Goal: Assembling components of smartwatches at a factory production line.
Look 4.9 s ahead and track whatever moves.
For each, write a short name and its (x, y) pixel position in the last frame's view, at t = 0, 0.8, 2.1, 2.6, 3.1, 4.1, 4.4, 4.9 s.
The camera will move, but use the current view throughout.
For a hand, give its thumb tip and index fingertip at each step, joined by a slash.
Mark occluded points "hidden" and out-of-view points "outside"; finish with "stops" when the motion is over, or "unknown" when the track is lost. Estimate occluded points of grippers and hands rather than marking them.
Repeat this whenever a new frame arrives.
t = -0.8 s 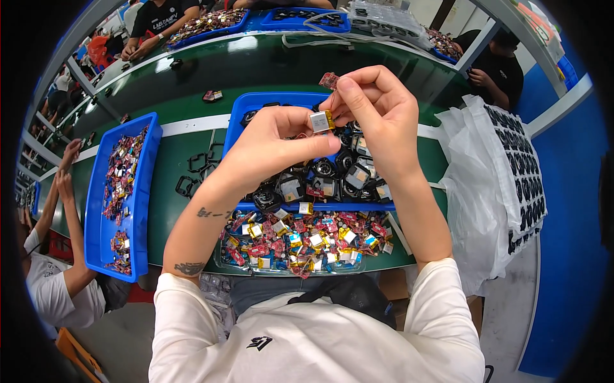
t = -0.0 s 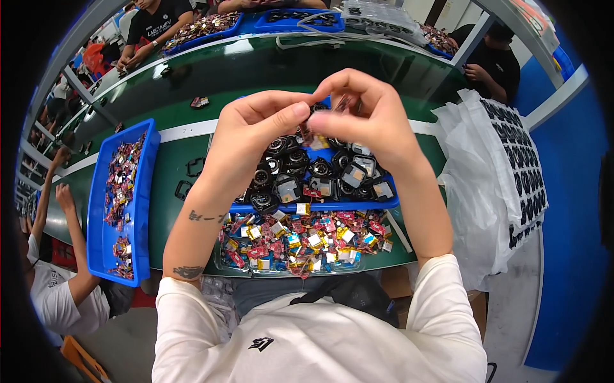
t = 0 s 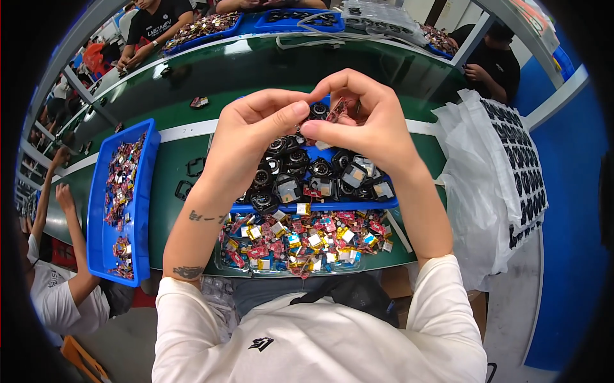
red circuit board with wired battery: (336, 113) (326, 108) (308, 117) (281, 114) (269, 118) (273, 130) stops
black smartwatch case: hidden hidden hidden hidden hidden (350, 120) (317, 104) (308, 113)
left hand: (304, 104)/(311, 103) (306, 123)/(305, 111) (298, 119)/(289, 113) (289, 115)/(287, 103) (298, 119)/(300, 118) (300, 131)/(297, 128) (298, 111)/(298, 110) (294, 113)/(294, 110)
right hand: (312, 120)/(314, 102) (316, 112)/(317, 97) (309, 124)/(309, 107) (319, 112)/(313, 98) (321, 119)/(323, 123) (357, 120)/(354, 107) (317, 107)/(314, 92) (300, 119)/(304, 104)

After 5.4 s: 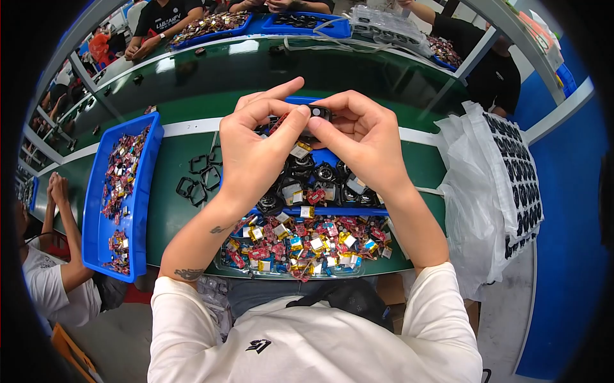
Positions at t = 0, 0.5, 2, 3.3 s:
red circuit board with wired battery: (286, 132) (320, 117) (275, 74) hidden
black smartwatch case: (319, 116) (334, 109) (271, 65) hidden
red circuit board with wired battery: (312, 202) (312, 202) (312, 202) (318, 162)
left hand: (306, 113)/(304, 114) (308, 116)/(305, 108) (266, 71)/(257, 74) (312, 133)/(318, 120)
right hand: (312, 120)/(316, 112) (337, 100)/(334, 92) (325, 125)/(327, 116) (333, 124)/(329, 112)

